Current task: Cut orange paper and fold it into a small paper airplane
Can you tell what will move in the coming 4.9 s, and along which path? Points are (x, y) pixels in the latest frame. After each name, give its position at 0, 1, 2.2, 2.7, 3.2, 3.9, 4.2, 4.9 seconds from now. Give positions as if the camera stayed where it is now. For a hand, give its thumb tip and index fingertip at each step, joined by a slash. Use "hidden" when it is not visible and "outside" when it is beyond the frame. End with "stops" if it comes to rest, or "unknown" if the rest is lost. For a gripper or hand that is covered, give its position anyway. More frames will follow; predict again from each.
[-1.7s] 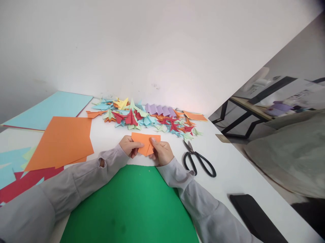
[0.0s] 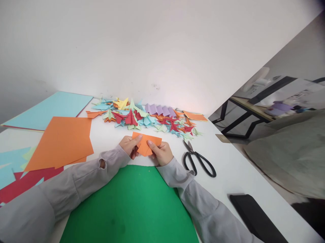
small folded orange paper: (146, 144) (147, 144) (151, 137) (149, 137) (146, 136) (145, 149) (146, 144) (144, 154)
left hand: (143, 135)/(141, 151) (144, 139)/(139, 152) (145, 146)/(145, 129) (146, 146)/(147, 140) (141, 134)/(138, 144) (143, 139)/(142, 141) (144, 137)/(143, 137) (146, 146)/(142, 146)
right hand: (148, 141)/(146, 152) (153, 137)/(148, 155) (159, 133)/(152, 145) (156, 134)/(149, 148) (158, 134)/(156, 137) (145, 145)/(143, 142) (148, 140)/(147, 141) (149, 141)/(149, 147)

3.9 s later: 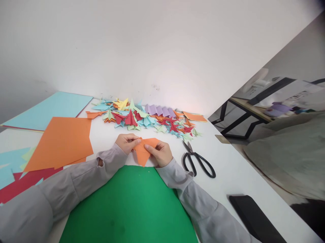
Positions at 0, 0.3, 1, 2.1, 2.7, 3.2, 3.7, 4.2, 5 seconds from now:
small folded orange paper: (145, 149) (145, 145) (144, 155) (143, 156) (143, 154) (143, 154) (143, 155) (144, 152) (144, 148)
left hand: (142, 140)/(142, 141) (144, 138)/(143, 138) (146, 147)/(142, 147) (147, 148)/(144, 145) (146, 146)/(143, 142) (147, 150)/(144, 141) (146, 152)/(145, 144) (147, 156)/(147, 144) (145, 157)/(145, 138)
right hand: (145, 145)/(143, 142) (148, 141)/(147, 142) (149, 141)/(149, 148) (145, 144)/(146, 150) (147, 142)/(147, 149) (145, 144)/(146, 149) (143, 146)/(147, 152) (144, 144)/(148, 150) (149, 140)/(150, 147)

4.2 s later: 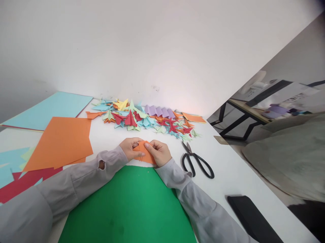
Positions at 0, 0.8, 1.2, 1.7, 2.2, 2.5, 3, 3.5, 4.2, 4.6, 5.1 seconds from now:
small folded orange paper: (144, 153) (144, 148) (145, 147) (145, 147) (144, 146) (144, 146) (144, 147) (144, 149) (143, 150) stops
left hand: (146, 156)/(146, 145) (144, 158)/(144, 139) (145, 157)/(148, 136) (142, 142)/(144, 140) (140, 142)/(142, 139) (140, 145)/(143, 138) (141, 145)/(143, 139) (142, 145)/(143, 142) (143, 142)/(143, 143) (143, 142)/(140, 140) (142, 139)/(142, 138)
right hand: (144, 144)/(148, 150) (148, 140)/(150, 147) (151, 138)/(151, 145) (151, 139)/(148, 141) (147, 145)/(148, 141) (148, 145)/(148, 141) (146, 146)/(147, 143) (146, 147)/(146, 143) (146, 143)/(147, 144) (149, 141)/(148, 139) (145, 143)/(146, 147)

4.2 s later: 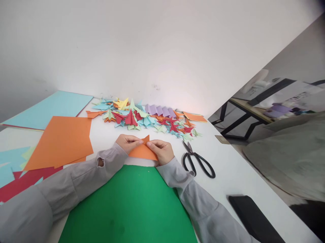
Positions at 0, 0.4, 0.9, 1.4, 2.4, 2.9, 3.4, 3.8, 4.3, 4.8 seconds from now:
small folded orange paper: (144, 150) (144, 149) (142, 151) (142, 152) (141, 152) (140, 153) (138, 156) (140, 153) (141, 156) (143, 155)
left hand: (143, 141)/(143, 142) (143, 141)/(140, 139) (142, 139)/(142, 137) (144, 143)/(142, 139) (145, 142)/(143, 138) (145, 146)/(142, 140) (146, 143)/(139, 146) (146, 141)/(141, 144) (147, 148)/(140, 148) (147, 145)/(143, 148)
right hand: (147, 142)/(147, 144) (150, 140)/(148, 138) (145, 142)/(146, 146) (146, 142)/(147, 147) (145, 143)/(146, 149) (143, 146)/(144, 153) (140, 150)/(142, 156) (144, 146)/(145, 152) (143, 148)/(147, 155) (146, 146)/(149, 153)

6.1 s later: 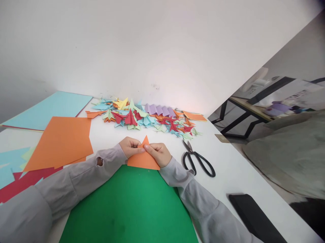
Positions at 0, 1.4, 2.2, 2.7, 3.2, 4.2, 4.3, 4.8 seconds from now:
left hand: (147, 150)/(140, 153) (147, 147)/(140, 148) (146, 149)/(140, 150) (145, 144)/(138, 151) (146, 149)/(143, 144) (147, 153)/(143, 151) (147, 152)/(142, 151) (146, 147)/(144, 147)

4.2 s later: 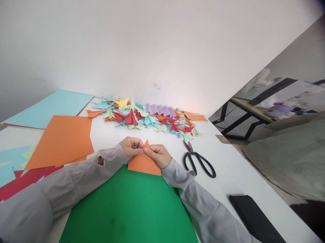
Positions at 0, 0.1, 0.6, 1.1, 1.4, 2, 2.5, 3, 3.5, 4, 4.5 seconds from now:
small folded orange paper: (145, 161) (145, 161) (145, 158) (144, 157) (144, 160) (144, 164) (144, 158) (144, 155) (144, 156) (141, 144) (148, 148)
left hand: (148, 153)/(144, 151) (148, 152)/(143, 151) (147, 147)/(145, 147) (146, 150)/(143, 149) (146, 153)/(143, 153) (147, 156)/(144, 157) (146, 149)/(144, 150) (146, 143)/(142, 148) (149, 149)/(141, 153) (144, 138)/(144, 140) (143, 137)/(143, 138)
right hand: (143, 149)/(148, 158) (143, 149)/(147, 159) (144, 147)/(147, 156) (144, 148)/(148, 157) (144, 148)/(145, 156) (143, 151)/(149, 158) (146, 147)/(147, 155) (145, 147)/(151, 156) (147, 144)/(149, 157) (146, 145)/(146, 155) (150, 144)/(151, 147)

